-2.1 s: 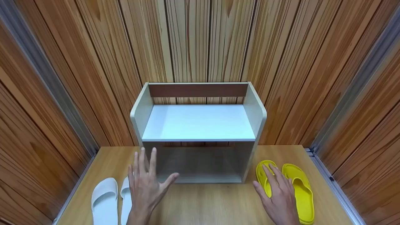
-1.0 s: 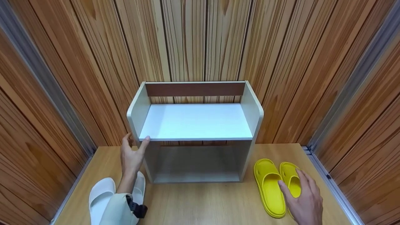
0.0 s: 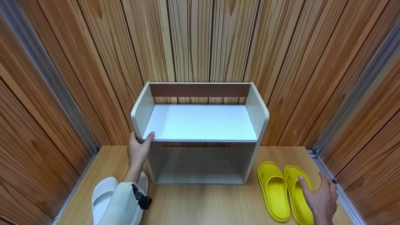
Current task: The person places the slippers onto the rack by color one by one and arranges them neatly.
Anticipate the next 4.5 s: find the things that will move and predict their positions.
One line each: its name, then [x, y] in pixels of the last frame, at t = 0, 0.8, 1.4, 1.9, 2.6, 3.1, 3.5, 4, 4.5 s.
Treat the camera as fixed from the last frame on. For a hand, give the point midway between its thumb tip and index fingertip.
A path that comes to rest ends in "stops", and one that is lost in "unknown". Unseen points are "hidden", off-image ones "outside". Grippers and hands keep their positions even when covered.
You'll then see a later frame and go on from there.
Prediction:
yellow slipper: [300, 194] [300, 194] [300, 194] [301, 194] [311, 195] [311, 190] [311, 182] [310, 176] [308, 174]
right hand: [315, 176] [304, 183] [302, 192] [303, 193] [313, 192] [315, 187] [316, 178] [316, 174] [313, 172]

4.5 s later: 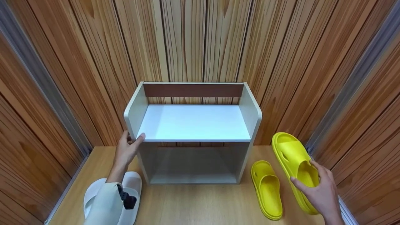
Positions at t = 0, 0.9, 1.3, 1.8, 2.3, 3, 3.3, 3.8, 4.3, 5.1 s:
yellow slipper: [299, 172] [289, 169] [281, 170] [269, 171] [255, 165] [239, 152] [235, 147] [228, 139] [224, 131] [218, 125]
right hand: [304, 170] [295, 170] [285, 170] [273, 171] [260, 165] [244, 152] [241, 146] [233, 136] [228, 125] [220, 118]

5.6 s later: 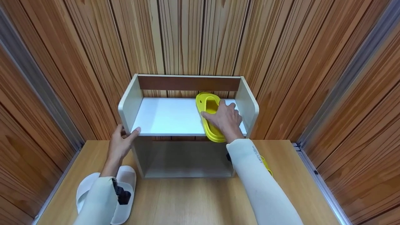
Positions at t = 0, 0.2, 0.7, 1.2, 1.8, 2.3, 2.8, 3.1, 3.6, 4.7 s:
right hand: [214, 108] [213, 108] [212, 110] [216, 109] [216, 110] [220, 124] [238, 135] [252, 137] [273, 144] [270, 169]

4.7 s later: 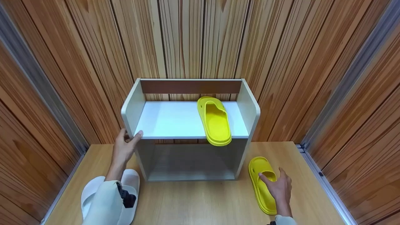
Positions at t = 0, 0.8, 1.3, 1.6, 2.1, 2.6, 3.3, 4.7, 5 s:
yellow slipper: [264, 185] [263, 185] [263, 184] [263, 184] [265, 183] [270, 181] [276, 174] [276, 172] [274, 169]
right hand: [274, 171] [268, 178] [267, 178] [268, 180] [270, 180] [276, 178] [283, 172] stops

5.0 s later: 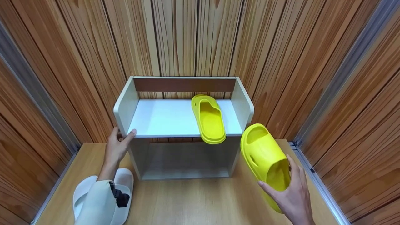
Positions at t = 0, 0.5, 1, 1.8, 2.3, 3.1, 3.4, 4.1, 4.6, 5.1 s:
yellow slipper: [267, 166] [260, 162] [243, 158] [219, 144] [204, 136] [191, 120] [186, 117] [184, 119] [182, 121] [181, 122]
right hand: [276, 169] [269, 164] [253, 159] [228, 146] [214, 133] [197, 112] [193, 107] [188, 109] [185, 111] [183, 111]

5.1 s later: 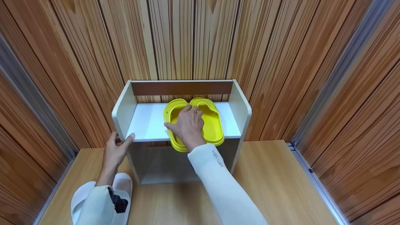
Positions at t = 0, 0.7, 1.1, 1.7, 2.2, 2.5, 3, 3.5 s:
left hand: [130, 132] [131, 133] [130, 132] [127, 134] [112, 146] [100, 154] [87, 176] [85, 192]
right hand: [181, 115] [181, 113] [185, 110] [204, 109] [242, 103] [255, 105] [247, 122] [242, 127]

